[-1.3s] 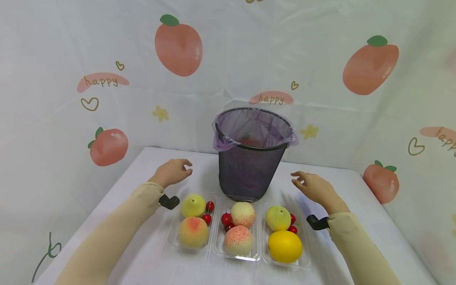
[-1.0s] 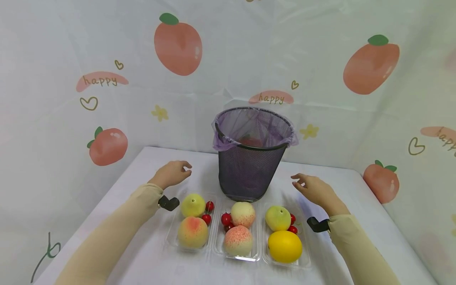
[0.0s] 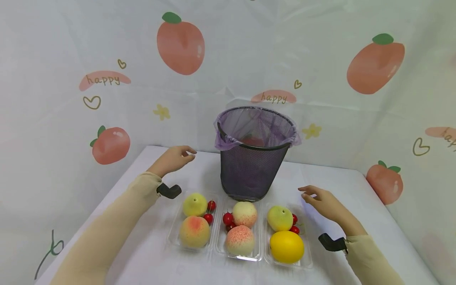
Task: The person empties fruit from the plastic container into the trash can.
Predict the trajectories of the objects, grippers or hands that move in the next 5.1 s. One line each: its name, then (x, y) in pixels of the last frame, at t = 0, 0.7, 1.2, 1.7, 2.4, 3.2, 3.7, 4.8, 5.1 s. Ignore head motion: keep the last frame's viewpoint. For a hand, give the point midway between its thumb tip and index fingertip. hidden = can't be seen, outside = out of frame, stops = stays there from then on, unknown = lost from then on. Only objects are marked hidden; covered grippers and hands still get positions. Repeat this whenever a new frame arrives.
left hand: (193, 156) (204, 115) (212, 112) (218, 116) stops
right hand: (298, 195) (309, 203) (314, 210) (311, 216) (306, 226) (301, 229) stops

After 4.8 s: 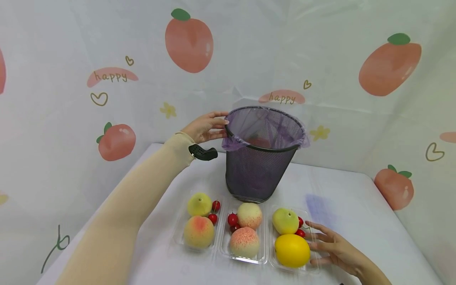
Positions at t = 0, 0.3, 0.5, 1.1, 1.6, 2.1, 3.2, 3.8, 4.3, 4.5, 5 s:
clear plastic container: (293, 240) (293, 239) (293, 240) (293, 239) (293, 238) (292, 239) (292, 239) (293, 239) (295, 240) (296, 240) (302, 236)
red cherry: (300, 222) (300, 222) (299, 222) (299, 221) (299, 220) (298, 220) (298, 219) (299, 221) (301, 220) (303, 221) (309, 217)
red cherry: (301, 234) (300, 233) (300, 233) (300, 233) (300, 233) (299, 233) (299, 233) (299, 233) (302, 234) (303, 234) (310, 231)
right hand: (308, 234) (306, 234) (306, 234) (307, 233) (307, 229) (307, 227) (310, 229) (311, 232) (314, 233) (316, 234) (322, 231)

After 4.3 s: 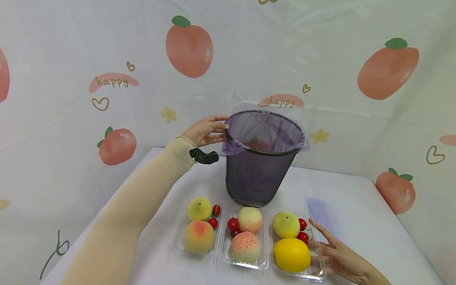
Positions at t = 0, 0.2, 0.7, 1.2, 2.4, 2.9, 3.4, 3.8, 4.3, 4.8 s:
clear plastic container: (296, 244) (297, 244) (303, 240) (309, 234) (322, 213) (332, 203) (342, 193) (350, 184) (353, 169) (348, 151)
yellow lemon: (292, 255) (293, 254) (299, 251) (305, 245) (318, 225) (328, 214) (338, 203) (347, 194) (350, 178) (343, 157)
yellow-green pear: (286, 225) (287, 225) (294, 221) (300, 216) (312, 196) (320, 185) (329, 174) (338, 165) (340, 149) (334, 130)
red cherry: (302, 224) (304, 225) (310, 221) (316, 217) (329, 200) (338, 190) (348, 181) (357, 172) (360, 157) (354, 138)
red cherry: (303, 237) (303, 238) (311, 234) (316, 230) (330, 211) (340, 200) (350, 189) hidden hidden hidden
right hand: (315, 237) (317, 237) (324, 235) (329, 229) (343, 210) (353, 198) (365, 190) (373, 181) (375, 166) (370, 145)

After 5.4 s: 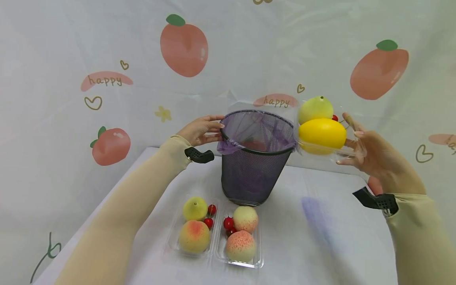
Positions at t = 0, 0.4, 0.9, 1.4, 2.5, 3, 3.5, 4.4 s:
clear plastic container: (327, 131) (314, 121) (299, 115) (291, 113) (283, 112) stops
yellow lemon: (322, 135) (308, 126) (294, 119) (287, 116) (279, 118) (278, 118) stops
yellow-green pear: (316, 111) (303, 102) (291, 96) (286, 94) (282, 96) stops
red cherry: (335, 119) (322, 110) (310, 104) (306, 100) (303, 99) (303, 98) (302, 96) (299, 93)
red cherry: hidden hidden hidden (305, 109) (298, 110) (297, 109) (295, 108) (292, 107)
right hand: (348, 122) (334, 111) (319, 103) (313, 98) (306, 96) (305, 96) (303, 95) (298, 93)

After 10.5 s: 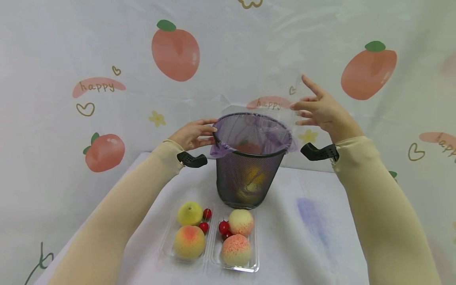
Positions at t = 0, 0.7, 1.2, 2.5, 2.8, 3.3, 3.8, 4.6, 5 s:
clear plastic container: (277, 104) (290, 105) (303, 107) (337, 133) (335, 143) (325, 157) (313, 170) (296, 189) (293, 195)
right hand: (295, 89) (314, 92) (326, 97) (357, 129) (355, 142) (341, 157) (329, 169) (312, 182) (309, 185)

